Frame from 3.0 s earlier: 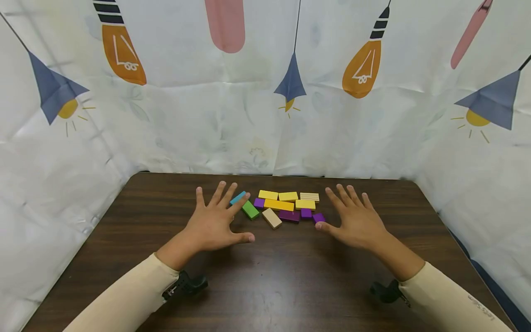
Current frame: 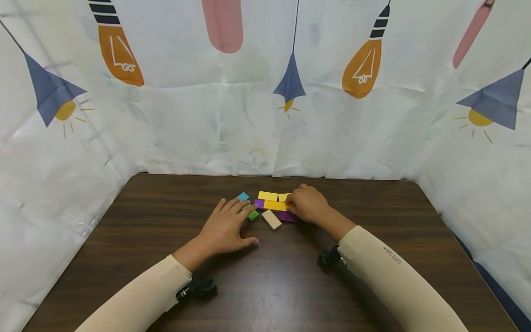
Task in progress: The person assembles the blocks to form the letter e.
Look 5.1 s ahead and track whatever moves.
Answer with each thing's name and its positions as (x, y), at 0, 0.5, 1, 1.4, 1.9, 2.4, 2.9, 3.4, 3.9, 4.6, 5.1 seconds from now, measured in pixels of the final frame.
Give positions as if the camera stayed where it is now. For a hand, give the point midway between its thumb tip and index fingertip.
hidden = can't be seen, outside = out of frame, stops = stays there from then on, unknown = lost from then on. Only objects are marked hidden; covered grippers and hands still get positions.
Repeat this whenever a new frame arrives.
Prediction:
long orange-yellow block: (278, 206) (278, 207) (278, 206) (281, 205) (285, 217) (283, 230) (278, 242) (276, 249) stops
right hand: (279, 210) (278, 211) (279, 213) (282, 210) (287, 222) (285, 235) (282, 248) (279, 255) (277, 258) (282, 230) (283, 228)

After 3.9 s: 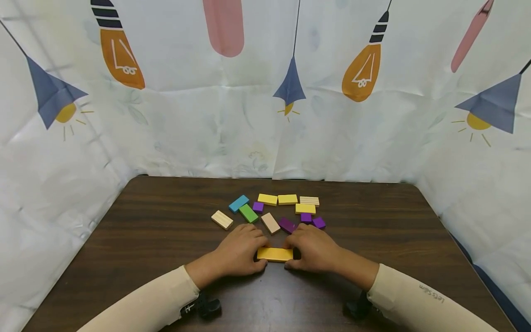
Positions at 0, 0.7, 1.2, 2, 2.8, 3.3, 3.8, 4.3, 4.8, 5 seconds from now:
dark purple rectangular block: (287, 225) (287, 225) (288, 226) (300, 233) (306, 247) (304, 253) (301, 254) stops
right hand: (277, 260) (282, 233) (283, 231) (293, 236) (301, 252) (298, 258) (295, 259) (291, 258) (291, 249) (296, 234)

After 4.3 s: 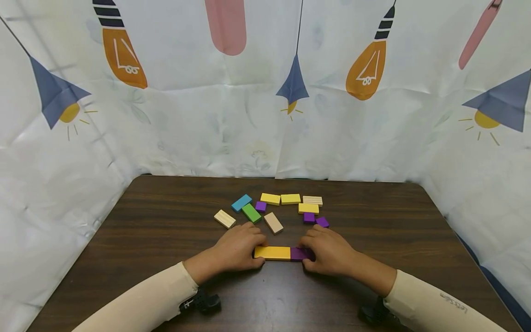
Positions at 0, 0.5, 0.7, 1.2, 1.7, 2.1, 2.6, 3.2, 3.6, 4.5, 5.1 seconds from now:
striped natural wood block: (313, 200) (313, 200) (313, 200) (313, 200) (313, 200) (312, 199) (319, 198) (322, 210) (318, 220) (311, 234) (310, 235)
right hand: (294, 258) (294, 250) (299, 234) (311, 210) (313, 203) (310, 203) (319, 202) (322, 217) (318, 228) (311, 244) (309, 241)

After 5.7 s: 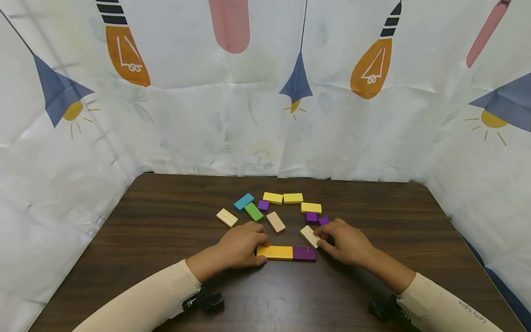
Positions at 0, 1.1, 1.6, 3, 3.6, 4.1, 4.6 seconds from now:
plain tan wood block: (276, 221) (276, 221) (276, 221) (276, 220) (281, 219) (285, 222) (288, 225)
right hand: (310, 243) (311, 217) (299, 213) (270, 226) (277, 224) (283, 225) (284, 229)

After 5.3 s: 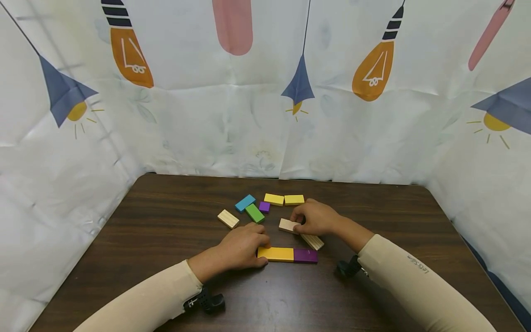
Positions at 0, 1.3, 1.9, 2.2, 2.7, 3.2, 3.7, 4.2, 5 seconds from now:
short yellow block: (314, 209) (314, 209) (314, 209) (312, 209) (312, 204) (302, 203) (285, 211) (274, 217) (268, 222)
right hand: (286, 229) (299, 214) (310, 211) (312, 212) (312, 207) (302, 205) (284, 213) (273, 220) (266, 224)

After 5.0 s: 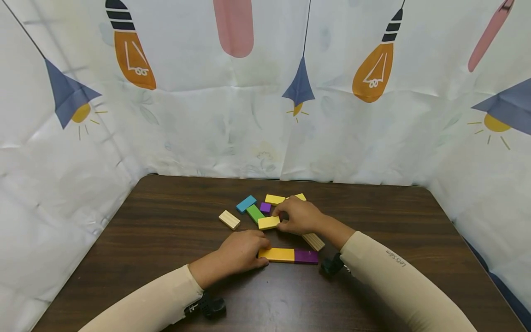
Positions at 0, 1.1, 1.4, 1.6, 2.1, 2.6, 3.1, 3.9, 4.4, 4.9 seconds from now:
left hand: (260, 261) (259, 262) (260, 261) (260, 261) (260, 261) (260, 260) (261, 258) (261, 259) (259, 252) (235, 222)
right hand: (267, 225) (266, 228) (266, 228) (266, 229) (274, 221) (291, 228) (291, 252) (284, 267) stops

